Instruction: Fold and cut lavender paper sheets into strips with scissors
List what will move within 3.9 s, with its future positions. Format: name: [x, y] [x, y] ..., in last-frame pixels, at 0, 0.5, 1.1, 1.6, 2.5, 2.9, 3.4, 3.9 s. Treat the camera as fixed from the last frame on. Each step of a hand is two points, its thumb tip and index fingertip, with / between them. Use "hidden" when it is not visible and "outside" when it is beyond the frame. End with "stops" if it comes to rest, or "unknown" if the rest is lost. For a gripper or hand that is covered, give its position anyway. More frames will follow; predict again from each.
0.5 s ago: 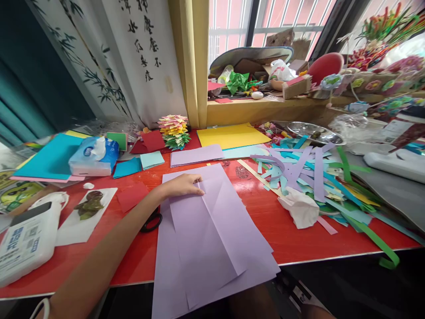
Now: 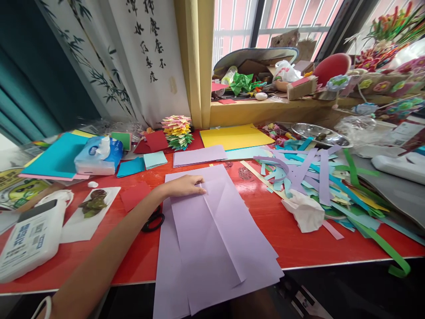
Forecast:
creased lavender paper sheet: [218, 236] [225, 246] [219, 244] [219, 246] [222, 246] [220, 226] [221, 226] [225, 227]
left hand: [206, 192]/[205, 190] [217, 191]/[222, 193] [216, 183]/[216, 189] [216, 187]/[217, 191] [212, 186]/[212, 192] [204, 181]/[203, 182] [198, 185]/[196, 186] [199, 187]/[196, 187]

